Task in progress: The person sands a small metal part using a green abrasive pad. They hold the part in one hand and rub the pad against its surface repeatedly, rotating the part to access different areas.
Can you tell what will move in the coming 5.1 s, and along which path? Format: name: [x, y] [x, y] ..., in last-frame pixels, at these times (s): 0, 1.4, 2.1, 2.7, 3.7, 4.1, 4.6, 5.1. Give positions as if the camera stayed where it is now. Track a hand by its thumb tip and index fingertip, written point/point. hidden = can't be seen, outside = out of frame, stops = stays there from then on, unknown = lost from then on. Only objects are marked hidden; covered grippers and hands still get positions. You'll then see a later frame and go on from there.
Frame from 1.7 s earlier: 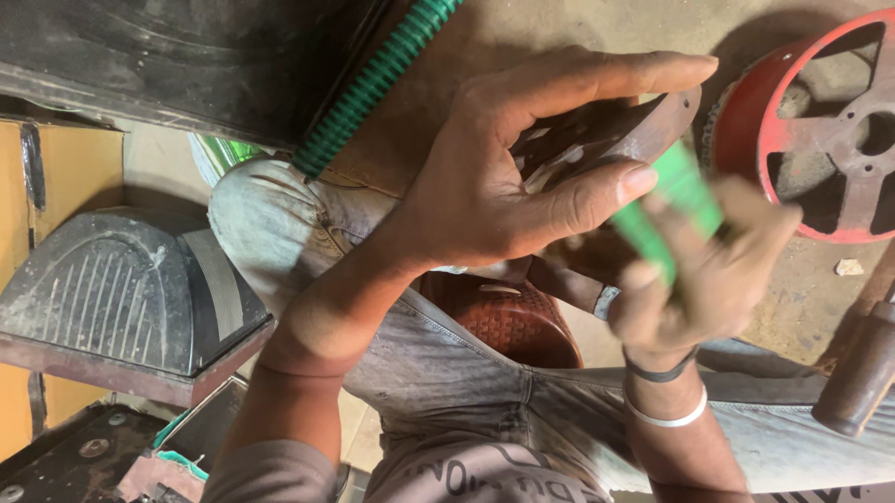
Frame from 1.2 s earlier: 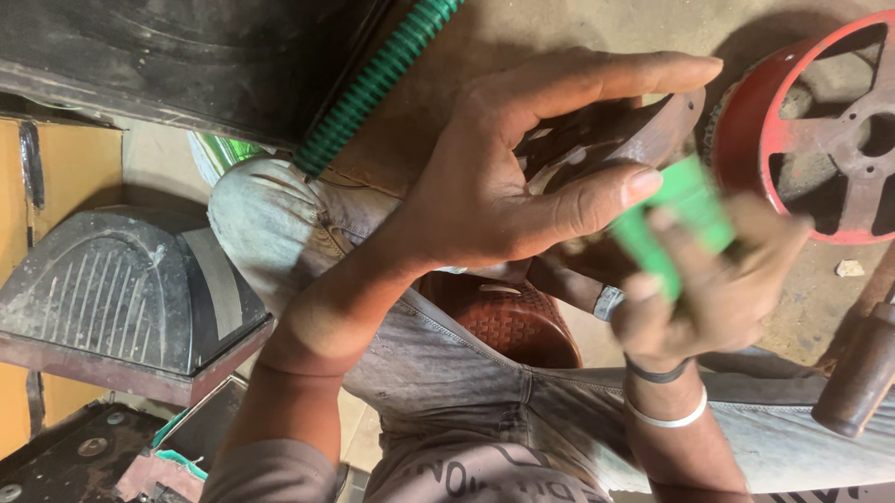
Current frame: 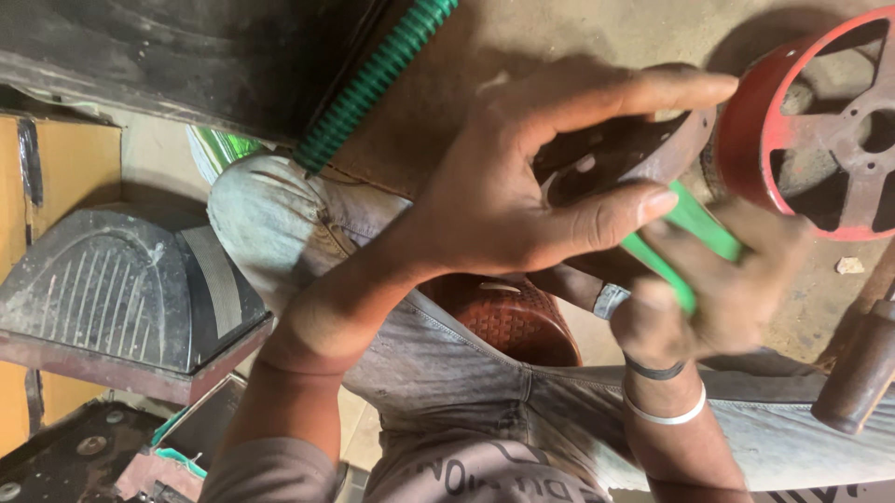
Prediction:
green abrasive pad: [685, 231] [734, 184] [745, 191] [739, 192] [737, 188] [681, 188] [763, 173] [667, 179]
round metal motor part with rotor shaft: [636, 156] [607, 136] [600, 124] [602, 120] [608, 120] [607, 122] [616, 123] [601, 126]
left hand: [643, 207]/[692, 94] [619, 156]/[651, 57] [633, 147]/[645, 66] [630, 148]/[645, 60] [627, 141]/[643, 48] [627, 147]/[643, 50] [637, 147]/[655, 45] [636, 147]/[655, 52]
right hand: [647, 284]/[665, 225] [693, 262]/[723, 194] [738, 297]/[759, 191] [757, 290]/[752, 185] [754, 285]/[752, 179] [686, 267]/[702, 173] [713, 258]/[775, 220] [625, 275]/[707, 181]

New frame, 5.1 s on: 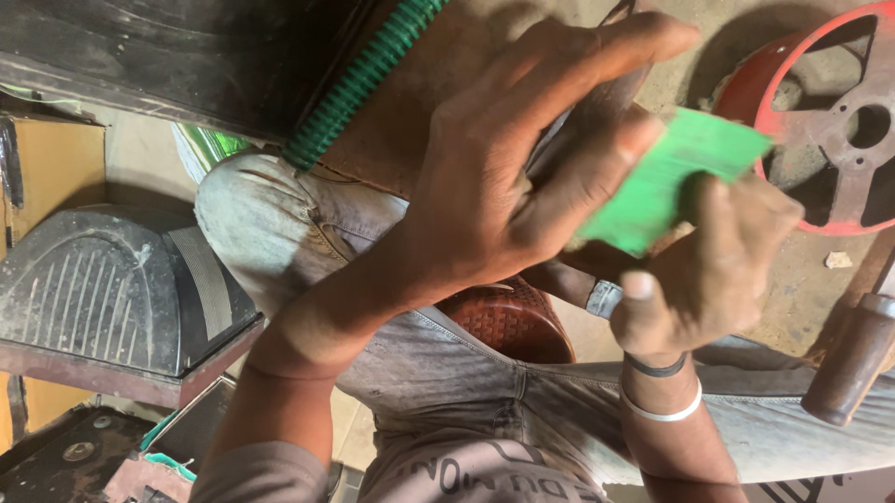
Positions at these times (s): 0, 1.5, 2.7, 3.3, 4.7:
green abrasive pad: [667, 175] [597, 152] [625, 160] [630, 152] [623, 162]
round metal motor part with rotor shaft: [601, 119] [542, 89] [569, 114] [561, 110] [557, 115]
left hand: [638, 141]/[659, 41] [580, 113]/[585, 7] [618, 127]/[645, 42] [606, 118]/[639, 25] [599, 128]/[634, 43]
right hand: [624, 273]/[708, 177] [734, 244]/[658, 238] [707, 217]/[667, 224] [655, 195]/[681, 193] [648, 206]/[669, 220]

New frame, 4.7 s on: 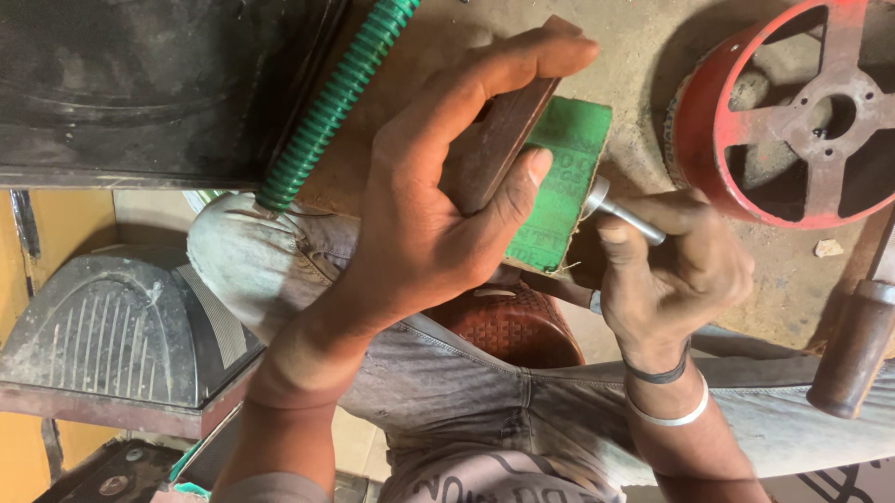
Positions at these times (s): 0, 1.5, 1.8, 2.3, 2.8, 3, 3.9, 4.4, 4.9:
green abrasive pad: [562, 184] [550, 183] [552, 197] [542, 191] [540, 189] [548, 190] [547, 186] [546, 184] [554, 189]
left hand: [539, 153]/[555, 76] [525, 156]/[539, 75] [530, 160]/[546, 86] [522, 156]/[539, 67] [525, 149]/[538, 58] [525, 155]/[541, 68] [523, 148]/[542, 65] [522, 145]/[541, 55] [528, 156]/[557, 64]
right hand: [608, 217]/[634, 226] [620, 215]/[646, 211] [647, 223]/[616, 246] [610, 221]/[644, 200] [606, 213]/[631, 210] [612, 215]/[643, 211] [613, 226]/[629, 210] [617, 216]/[626, 213] [621, 208]/[624, 211]

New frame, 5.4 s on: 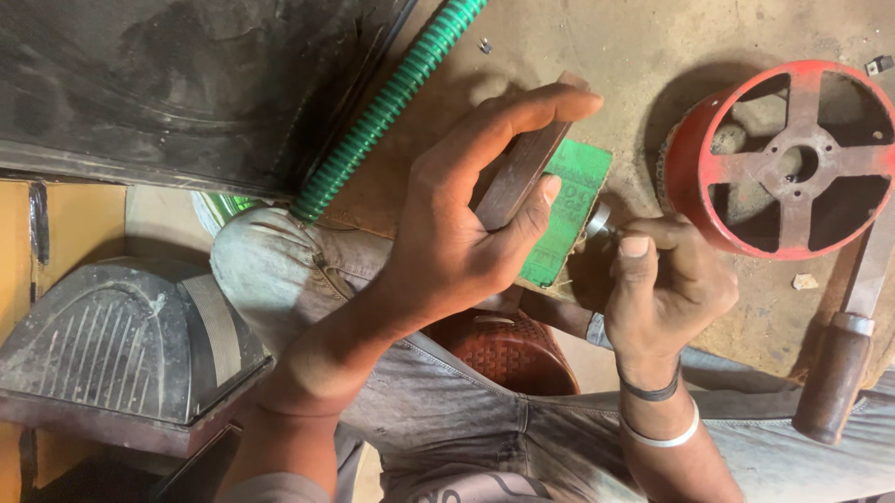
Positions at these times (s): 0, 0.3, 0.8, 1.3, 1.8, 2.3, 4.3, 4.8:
green abrasive pad: [568, 211] [568, 210] [569, 212] [555, 201] [551, 200] [579, 229] hidden hidden
round metal motor part with rotor shaft: [520, 175] [521, 173] [530, 174] [503, 160] [500, 157] [513, 193] hidden [677, 249]
left hand: [546, 180]/[570, 112] [544, 180]/[569, 111] [549, 178]/[569, 114] [534, 168]/[547, 100] [537, 166]/[549, 103] [558, 197]/[577, 133] unknown
right hand: [627, 227]/[626, 232] [612, 229]/[630, 234] [640, 228]/[621, 247] [621, 237]/[628, 231] [613, 238]/[633, 240] [568, 249]/[612, 211] [660, 346]/[651, 305] [707, 339]/[674, 359]

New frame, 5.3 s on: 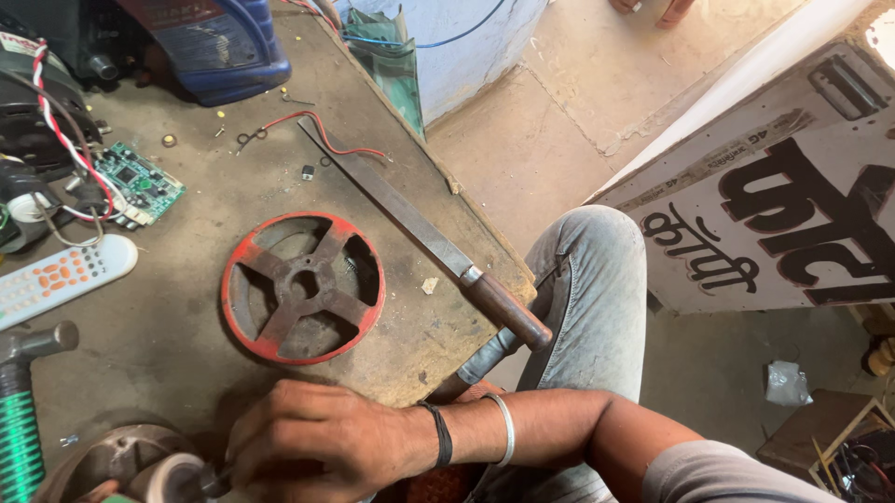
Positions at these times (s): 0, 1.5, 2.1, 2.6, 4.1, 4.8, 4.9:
green abrasive pad: hidden outside [185, 466] [145, 471] [137, 471] [151, 463] [172, 451]
round metal motor part with rotor shaft: [147, 472] [160, 472] [139, 473] [100, 479] [114, 476] [113, 477] [98, 486]
left hand: [144, 471]/[127, 463] [132, 496]/[97, 471] [139, 459]/[93, 432] [121, 463]/[64, 444] [112, 463]/[67, 445] [130, 457]/[77, 439] [131, 455]/[82, 439]
right hand: [265, 488]/[249, 470] [273, 474]/[237, 461] [286, 391]/[319, 388] [235, 409]/[230, 414] [262, 379]/[282, 382] [238, 478]/[212, 425] [244, 484]/[213, 445]

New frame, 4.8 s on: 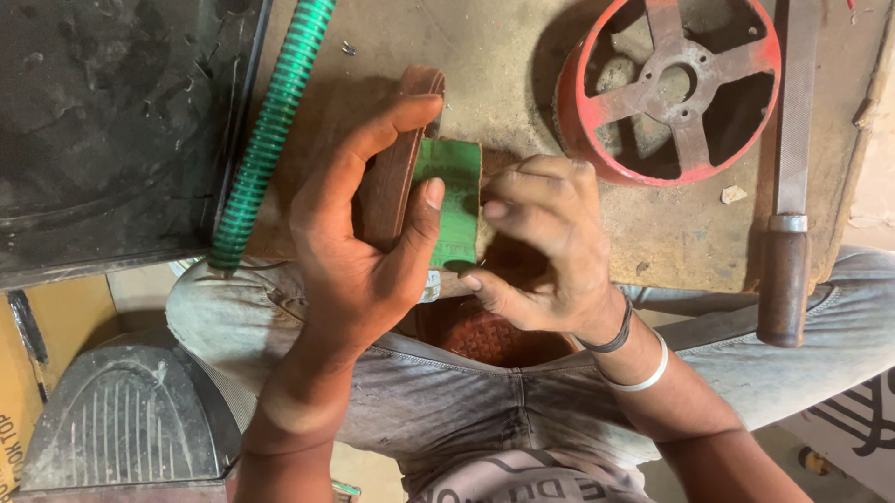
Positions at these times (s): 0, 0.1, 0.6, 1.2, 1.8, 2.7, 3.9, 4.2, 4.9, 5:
green abrasive pad: [453, 203] [454, 202] [522, 215] [559, 204] [610, 135] [551, 135] [423, 201] [440, 199] [440, 208] [434, 207]
round metal motor part with rotor shaft: [396, 179] [397, 179] [418, 163] [401, 174] [398, 162] [392, 164] [374, 177] [405, 170] [403, 171] [395, 168]
left hand: [438, 178]/[419, 114] [441, 177]/[420, 118] [434, 197]/[401, 98] [421, 196]/[380, 106] [409, 186]/[363, 100] [415, 190]/[349, 103] [381, 178]/[366, 125] [398, 177]/[384, 122] [398, 184]/[385, 125] [397, 171]/[377, 116]
right hand: [462, 272]/[494, 209] [461, 282]/[474, 226] [528, 264]/[571, 214] [568, 227]/[615, 219] [588, 239]/[670, 140] [528, 252]/[595, 149] [560, 244]/[542, 225] [553, 206]/[548, 215] [543, 199]/[541, 212] [532, 207]/[539, 204]

